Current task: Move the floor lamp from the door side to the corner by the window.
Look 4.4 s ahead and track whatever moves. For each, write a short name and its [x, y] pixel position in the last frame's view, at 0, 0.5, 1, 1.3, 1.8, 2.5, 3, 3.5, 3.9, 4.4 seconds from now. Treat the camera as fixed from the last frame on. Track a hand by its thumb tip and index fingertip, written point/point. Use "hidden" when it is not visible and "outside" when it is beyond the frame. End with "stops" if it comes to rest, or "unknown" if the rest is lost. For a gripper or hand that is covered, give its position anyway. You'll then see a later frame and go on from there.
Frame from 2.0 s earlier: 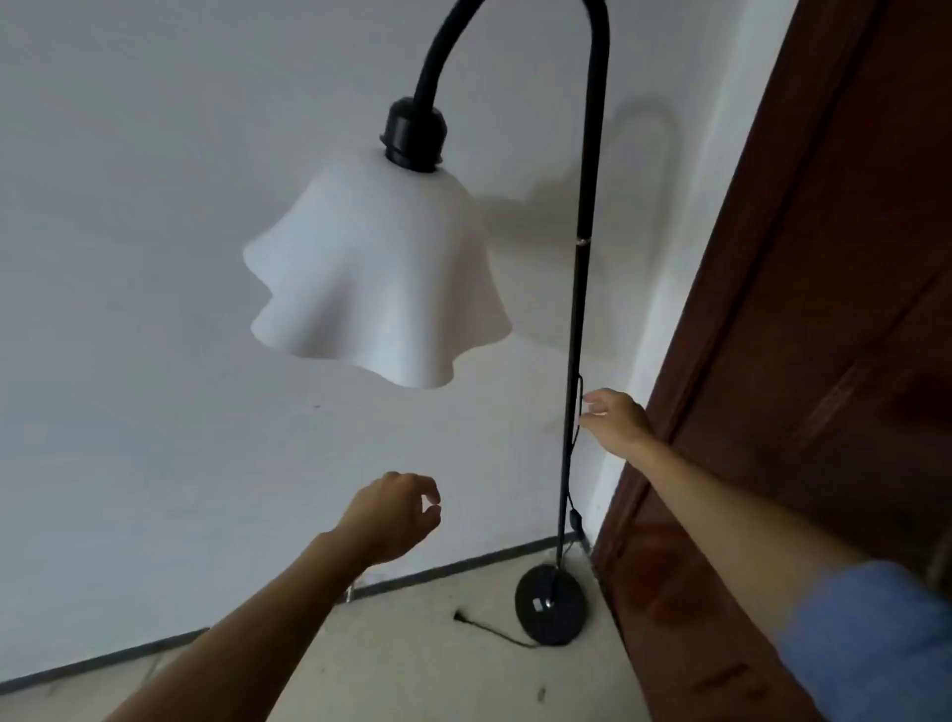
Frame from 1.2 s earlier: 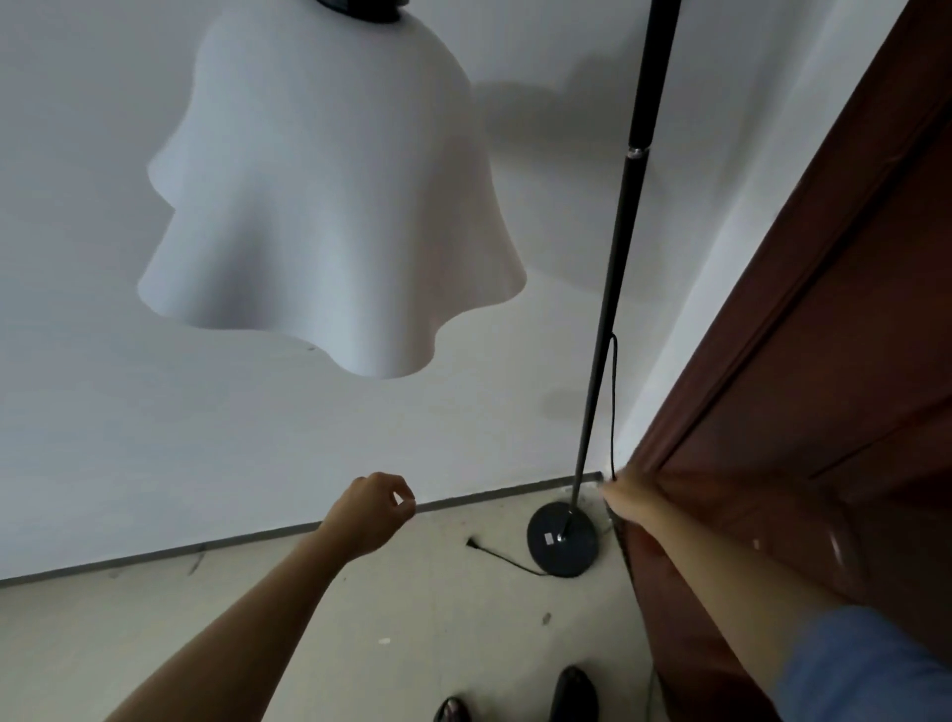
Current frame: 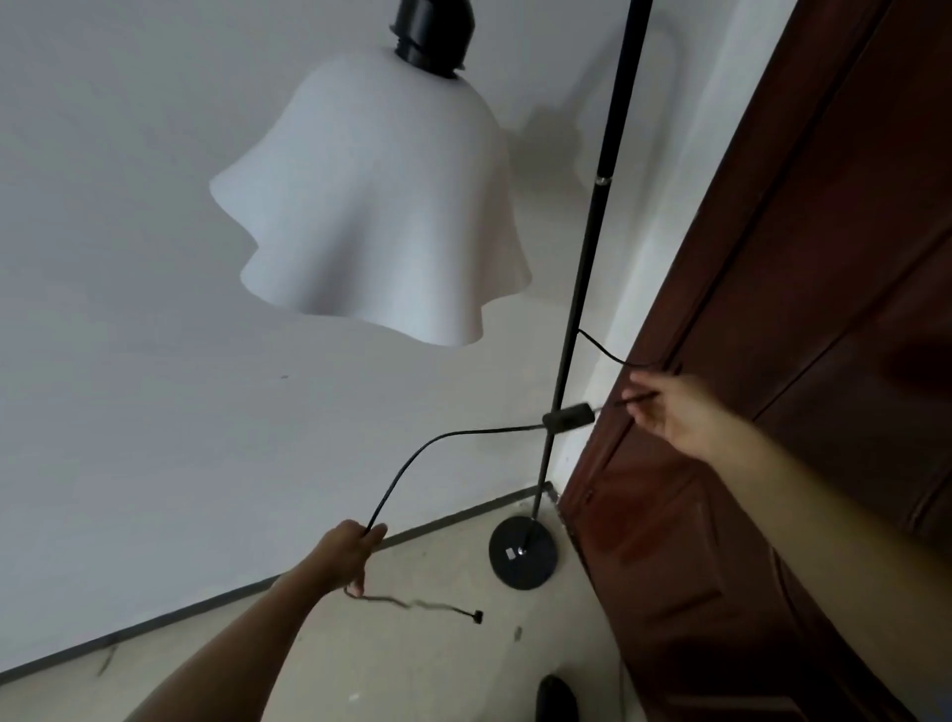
black floor lamp with white shade: [574, 325] [574, 325] [500, 302] [360, 342] outside hidden hidden hidden hidden hidden
black power cord with switch and plug: [498, 430] [460, 462] [462, 494] [348, 551] outside outside hidden hidden hidden hidden
left hand: [382, 526]/[365, 567] [397, 486]/[403, 495] [372, 494]/[379, 509] [251, 603]/[265, 616] outside unknown
right hand: [635, 382]/[633, 384] [567, 329]/[581, 316] [463, 307]/[503, 334] [324, 364]/[375, 368] outside unknown

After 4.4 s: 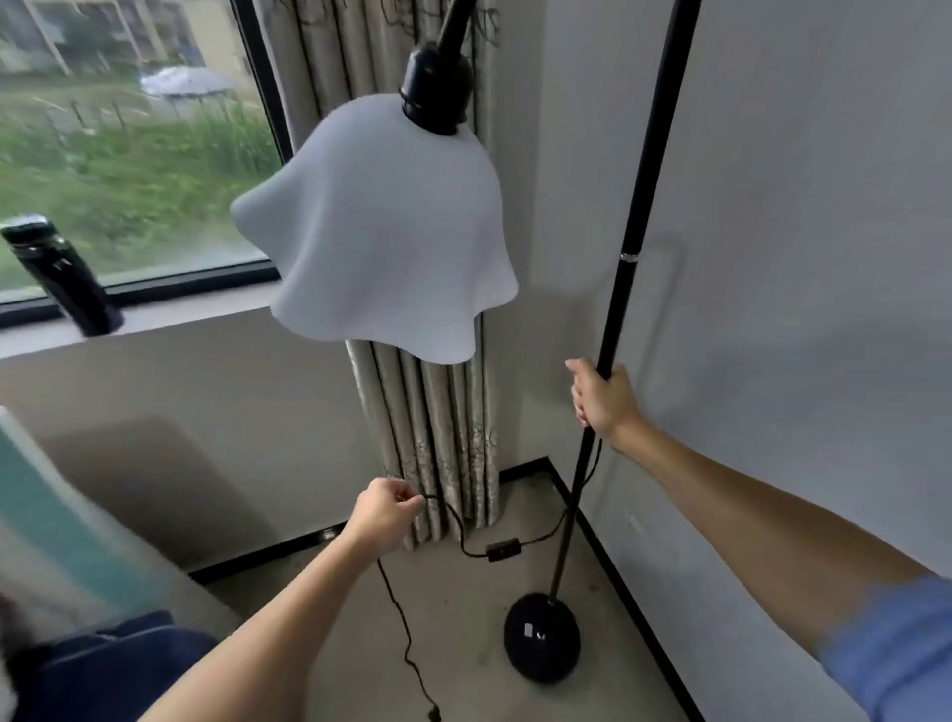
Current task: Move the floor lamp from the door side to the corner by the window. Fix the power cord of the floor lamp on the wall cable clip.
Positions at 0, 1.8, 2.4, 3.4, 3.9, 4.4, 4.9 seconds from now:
black floor lamp with white shade: [605, 365] [519, 493] stops
black power cord with switch and plug: [466, 552] [523, 387] [589, 448] [568, 470] [565, 461] [569, 463] [576, 481]
left hand: [420, 500]/[419, 515] [515, 397]/[508, 401] [609, 492]/[605, 491] [593, 482]/[590, 497] [607, 476]/[606, 481] [611, 462]/[611, 466] [611, 479]/[616, 477]
right hand: [568, 364]/[595, 387] [622, 409]/[635, 409] [627, 575]/[649, 556] [623, 527]/[622, 535] [629, 485]/[634, 488] [636, 460]/[644, 462] [651, 517]/[647, 521]

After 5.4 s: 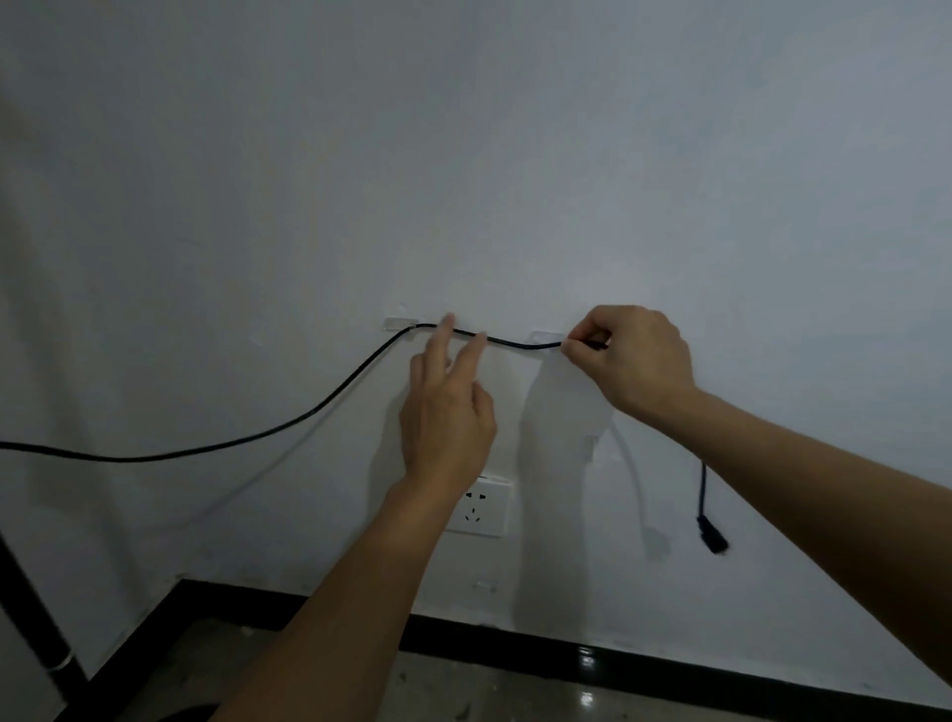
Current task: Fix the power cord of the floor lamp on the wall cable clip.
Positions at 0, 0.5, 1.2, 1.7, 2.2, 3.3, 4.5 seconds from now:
black power cord with switch and plug: [387, 345] [387, 347] [401, 333] [433, 321] stops
left hand: [470, 383]/[480, 332] [508, 395]/[510, 343] [508, 414]/[499, 347] [517, 451]/[521, 438] [565, 555]/[576, 559] [623, 532]/[628, 552] [546, 558]/[546, 578]
right hand: [569, 338]/[571, 344] [569, 312]/[571, 314] [597, 371]/[596, 385] [610, 441]/[608, 460] [584, 436]/[589, 441] [598, 418]/[610, 434] [585, 466]/[588, 470]

